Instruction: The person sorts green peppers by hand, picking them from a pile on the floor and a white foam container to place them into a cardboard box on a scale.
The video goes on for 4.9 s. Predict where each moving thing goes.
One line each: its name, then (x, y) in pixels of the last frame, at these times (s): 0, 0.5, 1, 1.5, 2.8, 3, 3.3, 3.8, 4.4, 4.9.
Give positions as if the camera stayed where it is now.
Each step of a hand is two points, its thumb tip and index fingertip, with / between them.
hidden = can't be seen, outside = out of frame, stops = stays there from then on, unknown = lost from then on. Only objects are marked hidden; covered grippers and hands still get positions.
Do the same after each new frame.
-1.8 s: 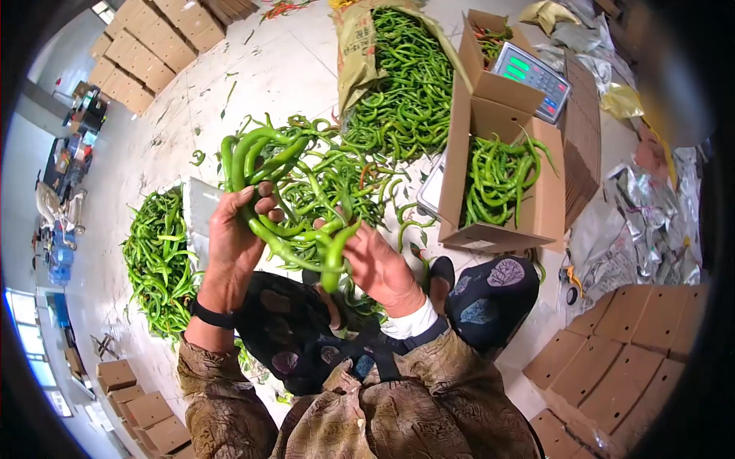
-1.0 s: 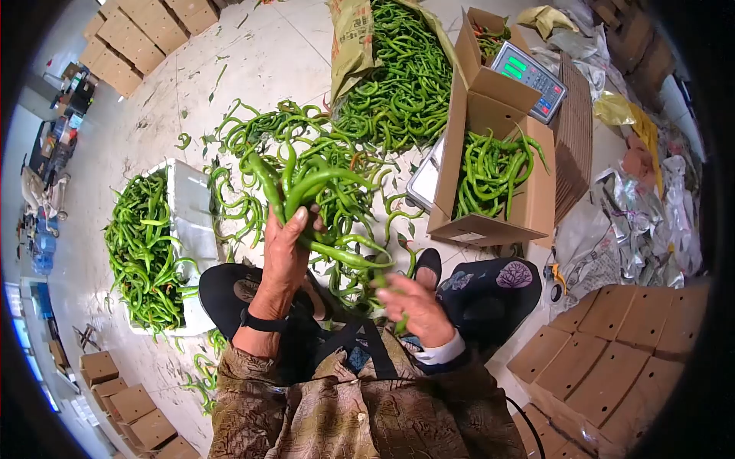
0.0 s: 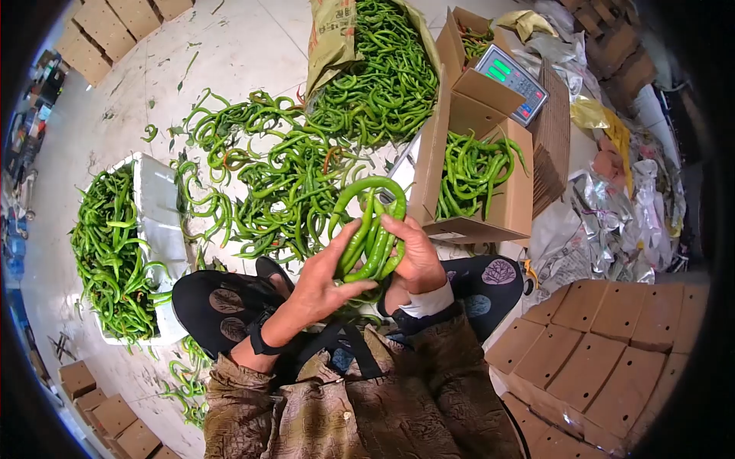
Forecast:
bunch of curled green peppers: (370, 229) (400, 227) (412, 246) (394, 269) (403, 275) (408, 271) (411, 261) (422, 266) (428, 270) (429, 270)
small bunch of green peppers: hidden (270, 215) (263, 218) (324, 219) (481, 162) (473, 169) stops
left hand: (367, 282)/(350, 218) (254, 230)/(256, 191) (241, 241)/(253, 202) (348, 284)/(376, 253) (492, 170)/(524, 152) (482, 245)/(485, 218) (435, 284)/(432, 276) (361, 244)/(372, 235) (382, 274)/(388, 257) (398, 295)/(397, 277)
right hand: (385, 213)/(371, 201) (430, 213)/(398, 202) (452, 233)/(418, 221) (433, 259)/(413, 244) (474, 265)/(444, 247) (479, 263)/(450, 245) (462, 263)/(440, 245) (479, 262)/(455, 253) (481, 262)/(457, 256) (461, 275)/(447, 265)

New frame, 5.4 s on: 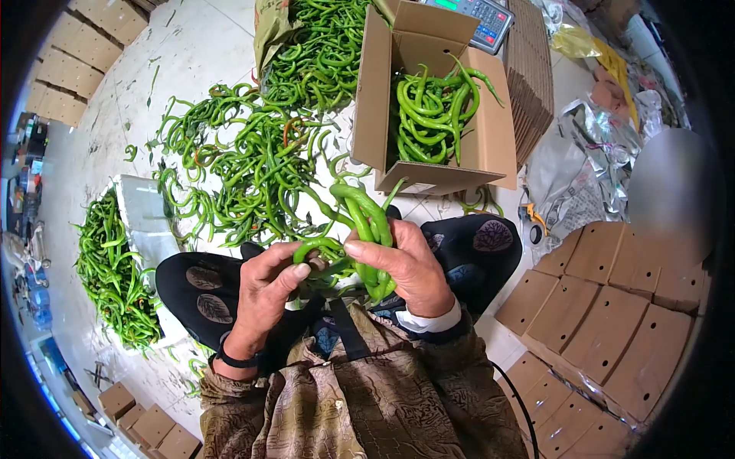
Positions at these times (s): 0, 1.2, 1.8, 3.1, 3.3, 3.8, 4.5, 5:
bunch of curled green peppers: (367, 239) (401, 227) (340, 236) (425, 119) (425, 119) (425, 119) hidden hidden
left hand: (307, 270)/(312, 253) (359, 209)/(354, 178) (313, 257)/(322, 249) (276, 156)/(289, 147) (185, 161)/(196, 153) (199, 274)/(202, 274) (256, 178)/(252, 174) (247, 203)/(251, 194)
right hand: (354, 246)/(350, 250) (441, 209)/(421, 213) (355, 284)/(358, 252) (518, 114)/(510, 114) (479, 83)/(487, 65) (456, 52)/(450, 25) (281, 217)/(286, 214) (296, 177)/(298, 171)

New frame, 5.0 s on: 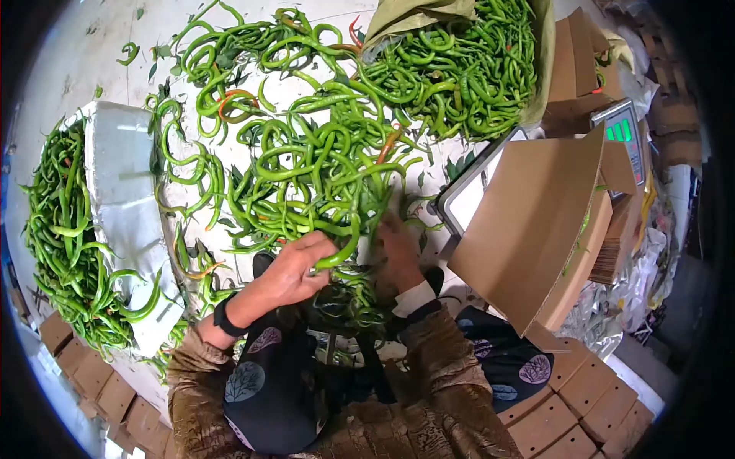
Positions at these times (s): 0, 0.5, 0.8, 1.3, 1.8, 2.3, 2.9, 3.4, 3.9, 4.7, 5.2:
bunch of long green peppers: (345, 229) (308, 180) (281, 171) (340, 187) (350, 197) (327, 243) outside (389, 458) (361, 431) (372, 432) (363, 446)
handful of long green peppers: hidden hidden hidden hidden hidden hidden hidden (523, 396) (506, 406) (438, 424) (515, 398)
left hand: (323, 273)/(333, 262) (277, 189)/(287, 162) (253, 189)/(255, 170) (314, 219)/(316, 193) (331, 240)/(330, 211) (366, 310)/(336, 225) outside outside/(398, 433) (336, 451)/(362, 404) (383, 445)/(388, 397) outside/(373, 404)
right hand: (378, 225)/(379, 212) (363, 192)/(365, 188) (410, 184)/(406, 181) (347, 236)/(345, 223) (348, 233)/(341, 224) (350, 300)/(364, 266) outside/(477, 452) (509, 408)/(497, 400) (482, 430)/(470, 418) (432, 448)/(419, 435) (517, 412)/(497, 413)

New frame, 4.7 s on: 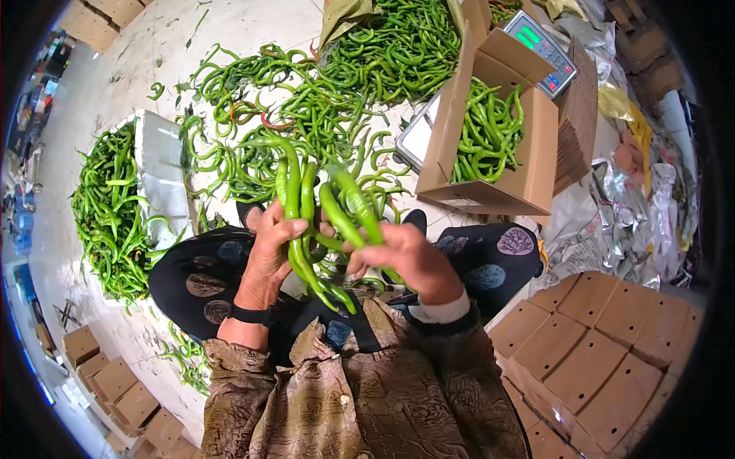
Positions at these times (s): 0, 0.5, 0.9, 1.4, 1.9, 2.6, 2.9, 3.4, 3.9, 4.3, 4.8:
bunch of long green peppers: (299, 224) (282, 214) (293, 210) (283, 213) (296, 215) (320, 227) (317, 226) (319, 215) (327, 218) (333, 220) (326, 220)
handful of long green peppers: (356, 212) (422, 174) (440, 182) (409, 225) (363, 216) (332, 171) (319, 178) (356, 159) (379, 163) (403, 157) (418, 167)
left hand: (301, 222)/(313, 194) (261, 215)/(288, 169) (277, 207)/(291, 175) (272, 209)/(286, 176) (301, 219)/(310, 184) (337, 258)/(338, 200) (345, 252)/(338, 195) (337, 236)/(332, 188) (344, 243)/(336, 190) (352, 244)/(344, 195) (349, 244)/(343, 188)
right hand: (361, 252)/(352, 249) (449, 208)/(421, 206) (445, 209)/(421, 193) (411, 251)/(401, 241) (355, 256)/(352, 249) (322, 215)/(329, 195) (325, 218)/(325, 199) (354, 191)/(352, 169) (371, 191)/(371, 175) (383, 181)/(395, 161) (396, 178)/(400, 161)

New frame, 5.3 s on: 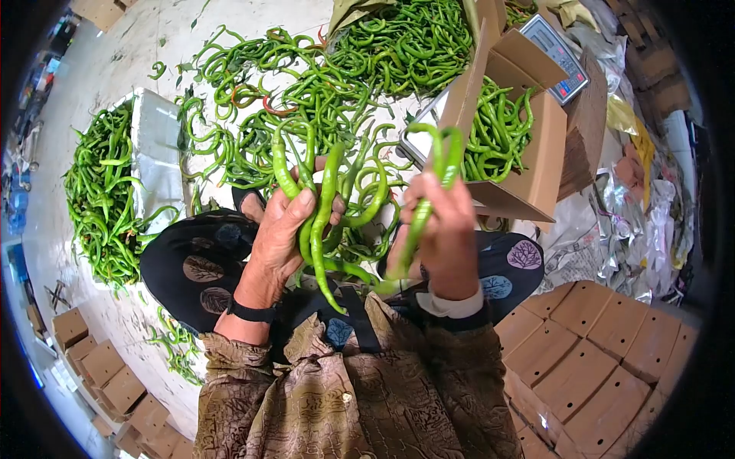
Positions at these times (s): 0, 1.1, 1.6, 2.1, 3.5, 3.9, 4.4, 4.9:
bunch of long green peppers: (319, 212) (297, 215) (296, 210) (298, 209) (317, 224) (328, 202) (387, 197) (395, 186)
handful of long green peppers: (434, 184) (408, 180) (421, 175) (497, 165) (501, 134) stops
left hand: (316, 195)/(329, 165) (318, 198)/(315, 185) (297, 183)/(307, 171) (310, 181)/(318, 168) (321, 183)/(348, 168) (331, 192)/(342, 165) (314, 187)/(319, 167) (347, 207)/(361, 187)
right hand: (423, 176)/(417, 173) (426, 171)/(404, 149) (462, 170)/(442, 148) (554, 182)/(538, 148) (448, 243)/(449, 197) (357, 252)/(376, 195) (424, 205)/(399, 180) (442, 201)/(416, 169)

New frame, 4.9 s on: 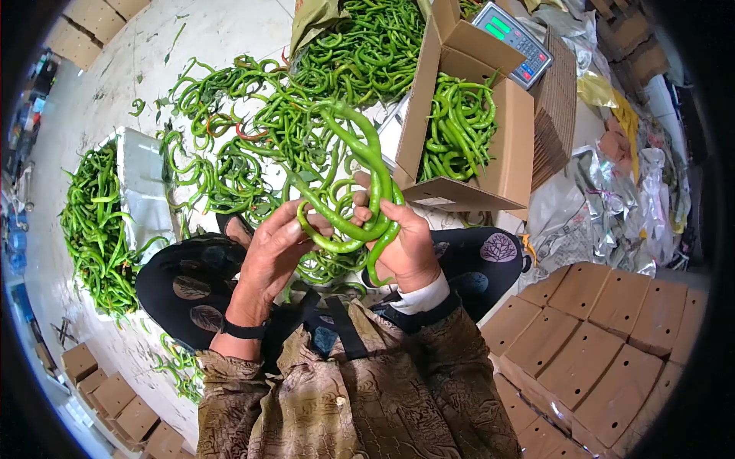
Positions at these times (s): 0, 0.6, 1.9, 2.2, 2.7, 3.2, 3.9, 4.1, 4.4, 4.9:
bunch of long green peppers: (362, 195) (381, 178) (428, 183) (458, 166) (483, 124) (462, 118) (462, 118) (462, 118) (462, 118) hidden
left hand: (291, 220)/(310, 200) (326, 250)/(328, 238) (319, 336)/(320, 307) (311, 336)/(308, 308) (190, 309)/(193, 274) (209, 233)/(211, 229) (268, 139)/(267, 138) (391, 101)/(391, 98) (452, 133)/(468, 126) (472, 152)/(480, 146)
right hand: (385, 203)/(360, 176) (385, 204)/(386, 173) (497, 218)/(476, 181) (551, 213)/(524, 166) (555, 148)/(535, 127) (372, 209)/(356, 200) (317, 199)/(307, 199) (320, 198)/(309, 199) (328, 192)/(316, 193) (323, 191)/(310, 192)

